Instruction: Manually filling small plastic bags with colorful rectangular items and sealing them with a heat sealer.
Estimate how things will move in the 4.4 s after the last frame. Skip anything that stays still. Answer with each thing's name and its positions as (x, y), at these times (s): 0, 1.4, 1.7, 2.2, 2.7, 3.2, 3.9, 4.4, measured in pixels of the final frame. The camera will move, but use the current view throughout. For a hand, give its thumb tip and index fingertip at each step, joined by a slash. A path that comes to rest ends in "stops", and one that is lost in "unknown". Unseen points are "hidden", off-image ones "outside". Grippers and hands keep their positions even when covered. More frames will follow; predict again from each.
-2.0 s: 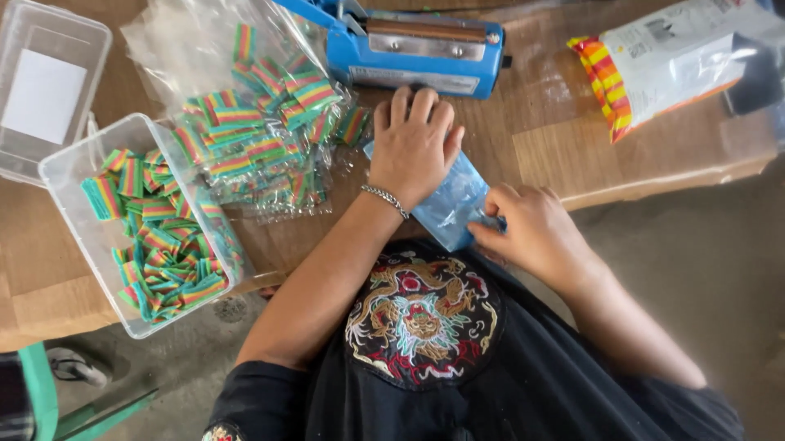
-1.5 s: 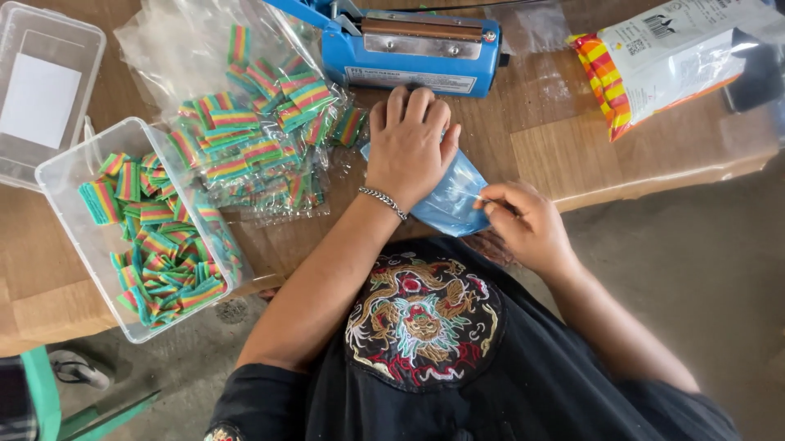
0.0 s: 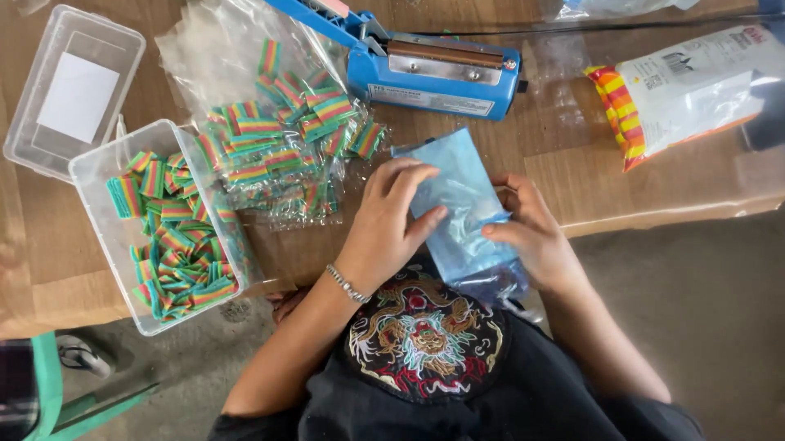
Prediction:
blue translucent plastic wrapper: (461, 211) (525, 99) (542, 111) (537, 119) (525, 121) (530, 119) (549, 92) (581, 37)
stack of clear plastic bags: hidden hidden hidden hidden hidden (492, 135) (446, 153) (450, 118)
left hand: (443, 205)/(435, 170) (375, 208)/(403, 206) (387, 191)/(389, 199) (395, 198)/(378, 190) (389, 194)/(385, 186) (391, 190)/(387, 172) (369, 204)/(367, 202) (388, 182)/(390, 168)
right hand: (478, 229)/(488, 176) (623, 85)/(572, 39) (646, 116)/(598, 40) (622, 143)/(580, 52) (629, 134)/(609, 67) (689, 102)/(660, 20) (748, 26)/outside outside

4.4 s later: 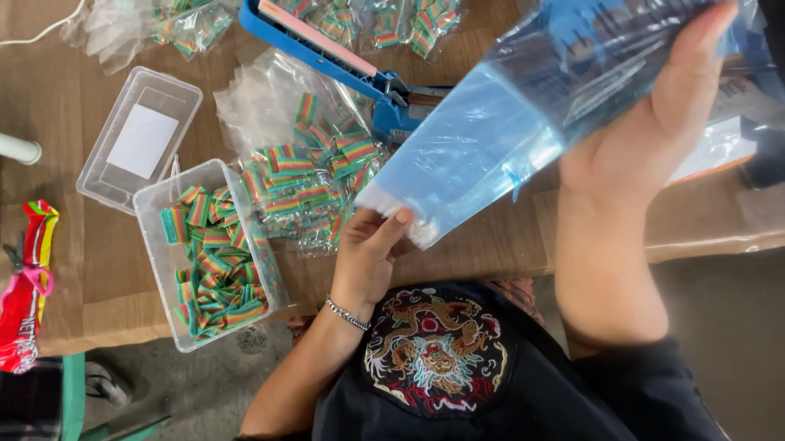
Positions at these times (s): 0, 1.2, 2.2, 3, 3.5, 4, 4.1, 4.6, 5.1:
blue translucent plastic wrapper: (558, 98) outside hidden hidden hidden hidden hidden hidden hidden
stack of clear plastic bags: (459, 159) (445, 218) (455, 220) (456, 212) (439, 230) stops
small clear plastic bag: hidden hidden hidden hidden (411, 177) (310, 200) (301, 198) (248, 219) (262, 248)
left hand: (403, 214)/(405, 203) (405, 240)/(398, 246) (411, 245)/(400, 256) (407, 230)/(387, 191) (366, 195)/(376, 195) (232, 231)/(254, 235) (221, 238)/(241, 238) (190, 263)/(199, 262) (272, 268)/(239, 261)
right hand: (720, 20)/outside outside outside (525, 93)/(505, 30) (423, 190)/(431, 113) (376, 165)/(367, 160) (368, 168)/(364, 166) (305, 175)/(330, 173) (291, 221)/(299, 230)

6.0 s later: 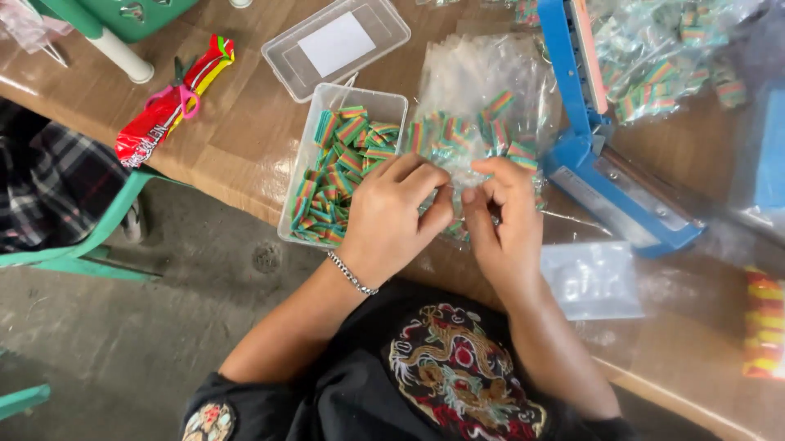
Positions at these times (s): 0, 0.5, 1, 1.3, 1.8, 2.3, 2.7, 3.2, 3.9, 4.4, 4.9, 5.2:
small clear plastic bag: (459, 181) (468, 204) (456, 185) (470, 186) (481, 180) (491, 180) (486, 183) (510, 178) (507, 175) (504, 175) (499, 178) (498, 178)
rainbow striped candy piece: hidden hidden hidden hidden hidden (488, 171) (475, 169) (523, 197) (519, 194) (515, 194) stops
left hand: (447, 183)/(445, 188) (473, 215)/(455, 212) (423, 183)/(416, 173) (372, 123)/(365, 121) (346, 124)/(340, 136) (475, 174)/(479, 168) (481, 178)/(449, 189) (340, 119)/(334, 123) (331, 118)/(347, 113) (349, 121)/(344, 114) (357, 127)/(350, 131) (347, 107)/(338, 119)
right hand: (470, 190)/(479, 165) (478, 191)/(466, 184) (471, 170)/(463, 143) (483, 151)/(480, 149) (492, 142)/(492, 143) (481, 143)/(486, 141) (482, 147)/(481, 143) (523, 121)/(509, 121) (520, 123)/(507, 125) (517, 125)/(503, 127) (510, 131)/(496, 133) (507, 132)/(495, 133)

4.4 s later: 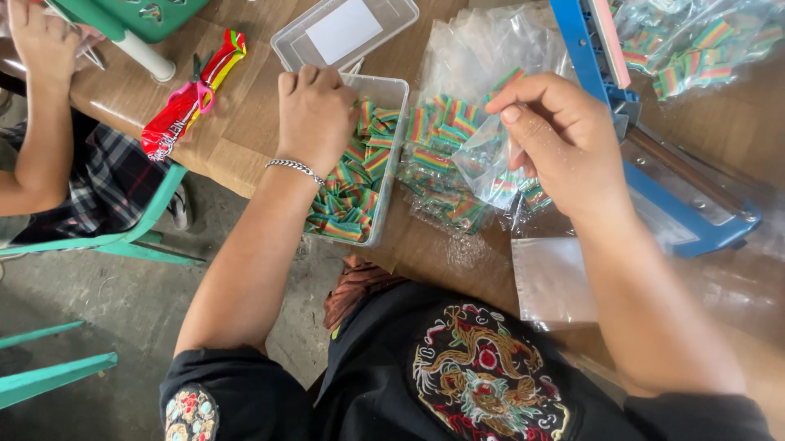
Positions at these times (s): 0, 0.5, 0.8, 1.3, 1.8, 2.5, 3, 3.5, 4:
small clear plastic bag: (498, 165) (494, 169) (493, 169) (492, 174) (499, 174) (515, 174) (514, 159) (506, 158) (501, 169)
rainbow striped candy piece: hidden hidden hidden (380, 117) (488, 153) (515, 140) (514, 162) (502, 159) hidden
left hand: (353, 111)/(348, 104) (364, 117)/(357, 121) (349, 97)/(340, 110) (358, 107)/(355, 111) (474, 136)/(463, 141) (507, 139)/(491, 155) (440, 93)/(425, 96) (329, 148)/(341, 149) (445, 124)/(425, 127)
right hand: (512, 110)/(496, 113) (505, 117)/(490, 119) (502, 117)/(489, 120) (498, 120)/(486, 120) (501, 119)/(489, 122) (514, 114)/(504, 119) (536, 98)/(520, 102) (533, 103)/(517, 109) (511, 109)/(497, 115)

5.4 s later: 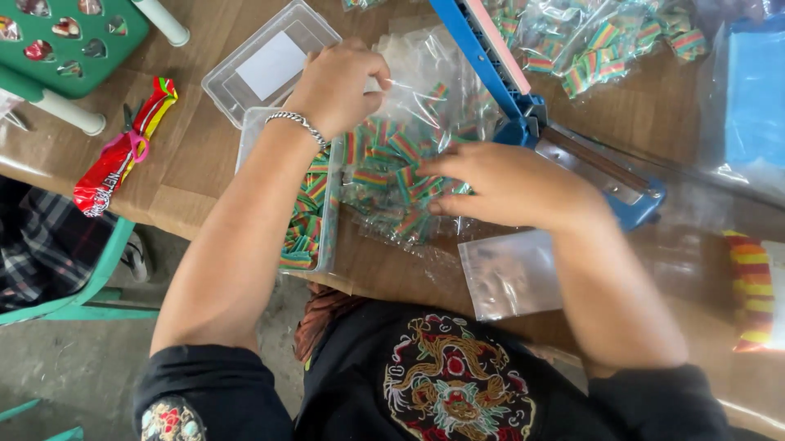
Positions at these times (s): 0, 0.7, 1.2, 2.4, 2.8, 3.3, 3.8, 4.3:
small clear plastic bag: (411, 129) (425, 139) stops
small clear plastic bag: hidden hidden hidden hidden (532, 224) (424, 244) (420, 224) (472, 238)
left hand: (378, 95)/(384, 91) (253, 233)/(244, 209) (240, 228)/(234, 207) (241, 238)/(235, 224) (257, 238)/(253, 224) (409, 239)/(400, 181) (345, 217)/(343, 200) (435, 287)/(420, 256)
right hand: (439, 203)/(420, 170) (478, 246)/(459, 242) unknown

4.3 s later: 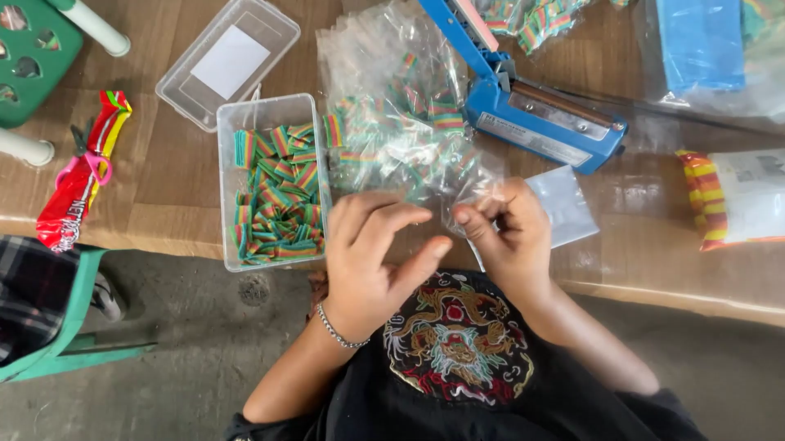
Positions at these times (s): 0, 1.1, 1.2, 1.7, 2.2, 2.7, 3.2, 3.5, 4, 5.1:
small clear plastic bag: (464, 194) (457, 208) (445, 204) (397, 205) (392, 188) (399, 188) (442, 161) (426, 180) (415, 189) (416, 190)
rainbow striped candy piece: hidden hidden hidden hidden (362, 198) (389, 190) (440, 176) (422, 197) (410, 203) hidden
rainbow striped candy piece: hidden hidden hidden hidden hidden hidden hidden hidden (272, 133) (396, 188)
left hand: (447, 238)/(426, 213) (365, 205)/(363, 198) (323, 184)/(317, 173) (289, 164)/(282, 172) (343, 195)/(355, 188) (391, 193)/(366, 205) (286, 123)/(289, 112) (290, 160)/(291, 148) (259, 137)/(257, 143) (395, 196)/(376, 214)
right hand: (461, 203)/(477, 213) (464, 209)/(465, 205) (451, 201)/(449, 195) (393, 190)/(394, 184) (389, 161)/(401, 159) (407, 163)/(414, 158) (473, 139)/(468, 132) (446, 152)/(451, 149) (430, 164)/(434, 161) (426, 166)/(432, 161)

